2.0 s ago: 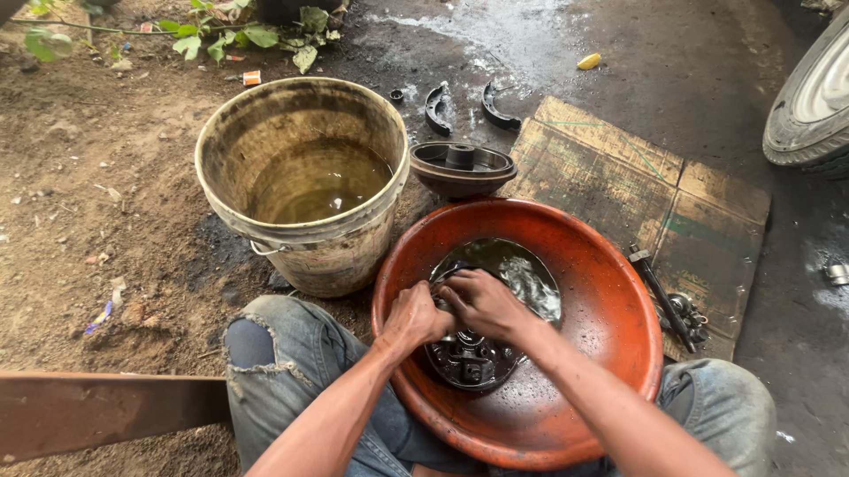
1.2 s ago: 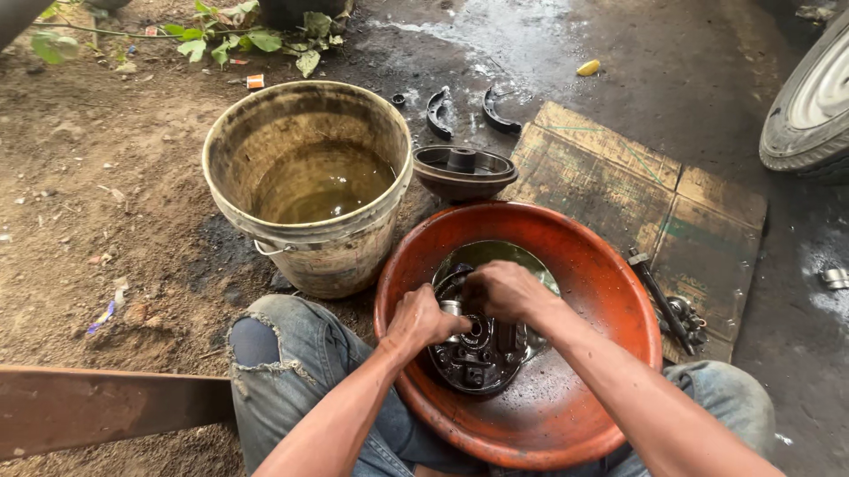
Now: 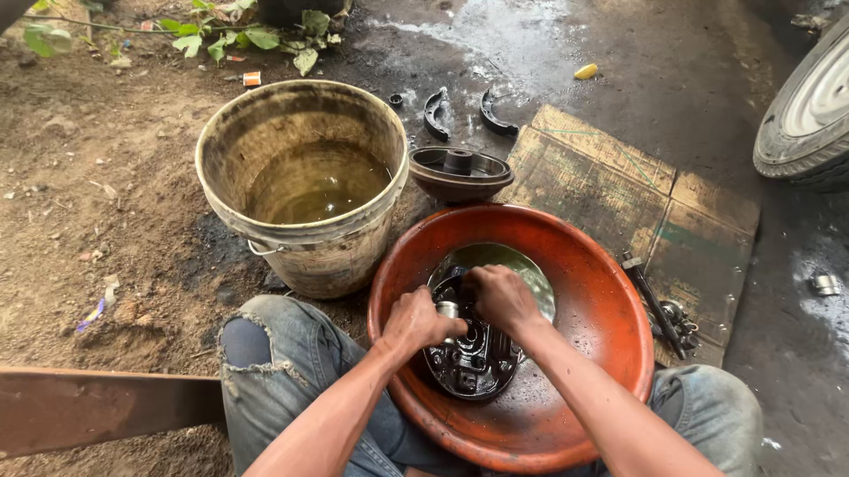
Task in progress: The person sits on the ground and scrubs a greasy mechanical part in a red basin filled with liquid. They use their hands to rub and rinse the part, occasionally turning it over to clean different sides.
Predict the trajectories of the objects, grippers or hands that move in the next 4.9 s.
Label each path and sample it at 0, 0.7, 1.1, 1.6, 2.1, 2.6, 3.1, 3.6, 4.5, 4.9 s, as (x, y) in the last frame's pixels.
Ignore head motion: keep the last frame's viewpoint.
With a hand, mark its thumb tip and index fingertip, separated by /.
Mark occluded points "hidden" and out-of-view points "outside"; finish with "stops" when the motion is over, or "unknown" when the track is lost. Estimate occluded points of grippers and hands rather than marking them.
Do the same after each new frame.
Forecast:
black round brake backing plate: (471, 344) (470, 345) (470, 345) (473, 340) (474, 340) (474, 343) (470, 348) (478, 336) (485, 313) (493, 307)
left hand: (461, 327)/(429, 312) (461, 329)/(431, 312) (462, 328)/(431, 308) (464, 328)/(427, 306) (465, 327)/(425, 303) (461, 331)/(431, 315) (461, 328)/(439, 302) (467, 332)/(436, 293) (479, 309)/(466, 282) (484, 317)/(468, 292)
right hand: (473, 284)/(464, 281) (462, 291)/(453, 284) (476, 284)/(477, 287) (495, 272)/(493, 270) (532, 296)/(523, 272) (468, 284)/(456, 281) (447, 291)/(439, 285) (542, 299)/(529, 273) (495, 292)/(475, 280) (499, 276)/(494, 265)

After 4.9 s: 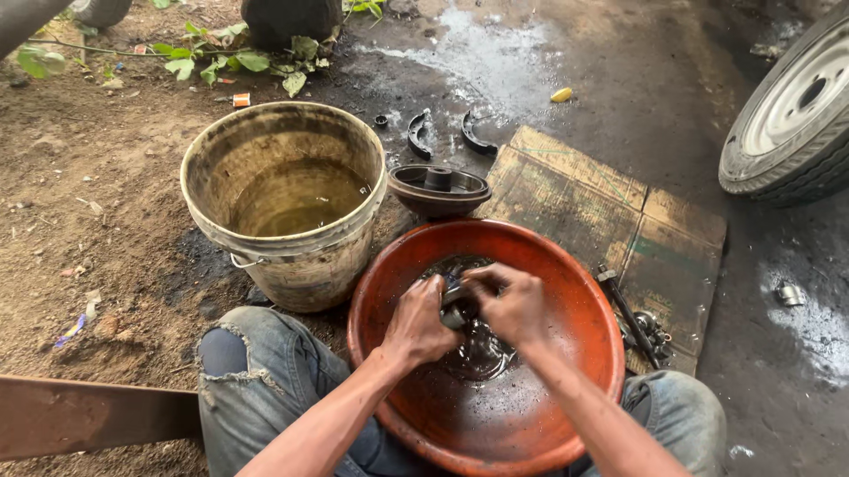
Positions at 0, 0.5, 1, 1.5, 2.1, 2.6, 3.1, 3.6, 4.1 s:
black round brake backing plate: (464, 315) (464, 323) (478, 319) (467, 321) (485, 318) (470, 332) (471, 343) (465, 334) (474, 325)
small blue can: hidden hidden (461, 288) (494, 270) (503, 271) (511, 271) stops
left hand: (455, 325)/(440, 300) (453, 341)/(443, 305) (448, 340)/(433, 316) (475, 345)/(474, 280) (485, 336)/(466, 257) (459, 332)/(476, 282) (477, 337)/(485, 282) (449, 326)/(461, 296) (432, 345)/(455, 302)
right hand: (469, 284)/(464, 274) (466, 298)/(461, 287) (521, 310)/(513, 291) (494, 305)/(496, 285) (487, 274)/(481, 272) (493, 310)/(476, 302) (481, 328)/(466, 320) (540, 330)/(521, 321) (542, 302)/(530, 290)

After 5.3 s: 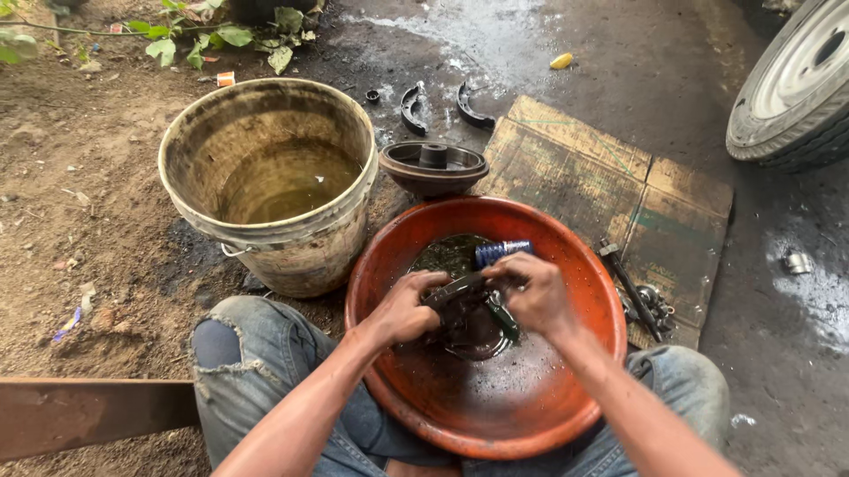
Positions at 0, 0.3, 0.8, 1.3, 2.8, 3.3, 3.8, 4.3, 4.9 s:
black round brake backing plate: (458, 302) (455, 301) (431, 302) (432, 306) (442, 307) (445, 301) (442, 306) (440, 301) (454, 310)
left hand: (433, 320)/(448, 282) (428, 323)/(442, 284) (412, 297)/(403, 256) (403, 261)/(411, 268) (393, 267)/(406, 277) (402, 267)/(420, 276) (402, 265)/(412, 285) (392, 271)/(418, 289) (414, 264)/(435, 285)
right hand: (493, 277)/(480, 268) (495, 279)/(480, 269) (529, 299)/(513, 288) (443, 349)/(429, 345) (515, 302)/(503, 290) (471, 309)/(473, 289) (484, 325)/(473, 317) (498, 306)/(483, 295) (519, 316)/(502, 307)

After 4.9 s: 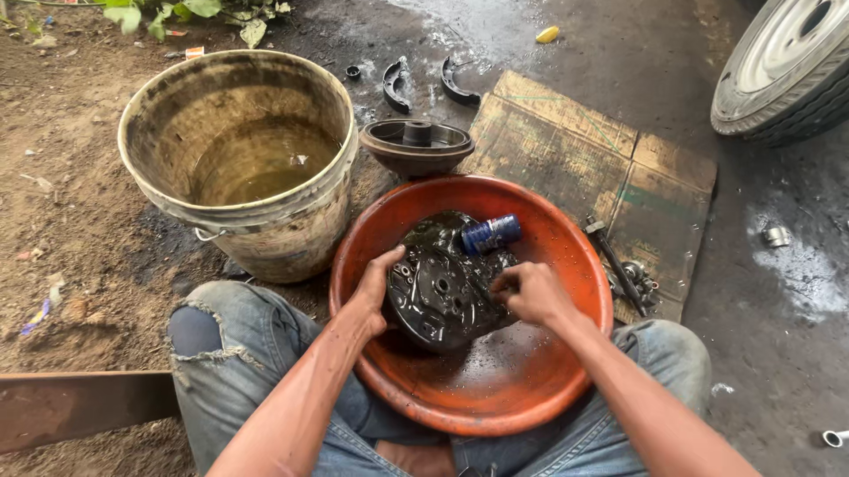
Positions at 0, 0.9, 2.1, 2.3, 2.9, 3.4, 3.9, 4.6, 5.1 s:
black round brake backing plate: (442, 291) (434, 289) (430, 289) (431, 291) (427, 283) (438, 296) (451, 291) (445, 292) (424, 273)
left hand: (401, 246)/(423, 267) (406, 273)/(416, 280) (402, 271)/(410, 283) (405, 272)/(414, 283) (414, 292)/(397, 280) (415, 282)/(419, 276) (420, 267)/(425, 264) (412, 253)/(383, 234) (431, 281)/(412, 234)
right hand: (506, 297)/(489, 289) (430, 320)/(433, 315) (440, 314)/(457, 316) (427, 314)/(433, 312) (449, 332)/(445, 308) (491, 272)/(490, 250) (480, 284)/(469, 266) (470, 295)/(457, 281) (427, 255)/(417, 242)

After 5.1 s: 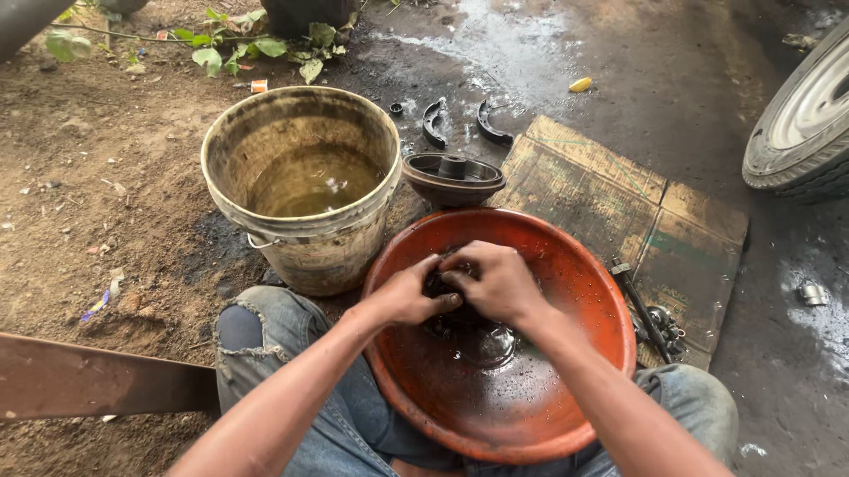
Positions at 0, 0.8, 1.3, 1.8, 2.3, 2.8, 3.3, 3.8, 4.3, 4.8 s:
black round brake backing plate: (451, 294) (461, 302) (467, 310) (477, 307) (470, 318) (463, 316) stops
left hand: (457, 302)/(442, 256) (446, 296)/(442, 278) (442, 300)/(444, 275) (445, 292)/(428, 277) (457, 312)/(471, 289) (445, 307)/(449, 299) (433, 308)/(441, 297) (442, 311)/(447, 290) (433, 301)/(442, 277) (421, 297)/(429, 286)
right hand: (455, 277)/(447, 264) (456, 280)/(459, 266) (459, 282)/(461, 271) (509, 304)/(505, 286) (476, 294)/(472, 283) (481, 307)/(482, 298) (480, 303)/(482, 291) (450, 297)/(452, 286) (463, 304)/(471, 295) (500, 328)/(505, 320)

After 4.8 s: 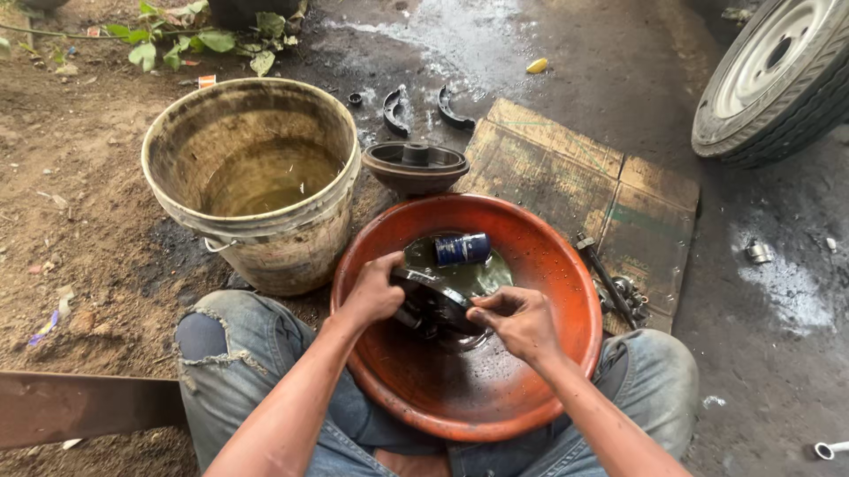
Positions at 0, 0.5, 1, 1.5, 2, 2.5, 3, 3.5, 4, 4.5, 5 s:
left hand: (391, 289)/(399, 277) (393, 284)/(401, 274) (396, 285)/(413, 257) (395, 290)/(413, 259) (405, 299)/(408, 279) (401, 299)/(399, 267) (429, 282)/(414, 278) (437, 281)/(419, 269) (427, 285)/(416, 270) (425, 286)/(413, 270) (403, 294)/(394, 281)
right hand: (471, 312)/(475, 304) (457, 298)/(457, 289) (414, 283)/(422, 279) (477, 305)/(481, 294) (450, 270)/(450, 264) (466, 282)/(455, 274) (434, 277)/(426, 263) (455, 284)/(446, 263) (471, 293)/(463, 264) (494, 305)/(468, 275) (498, 289)/(486, 280)

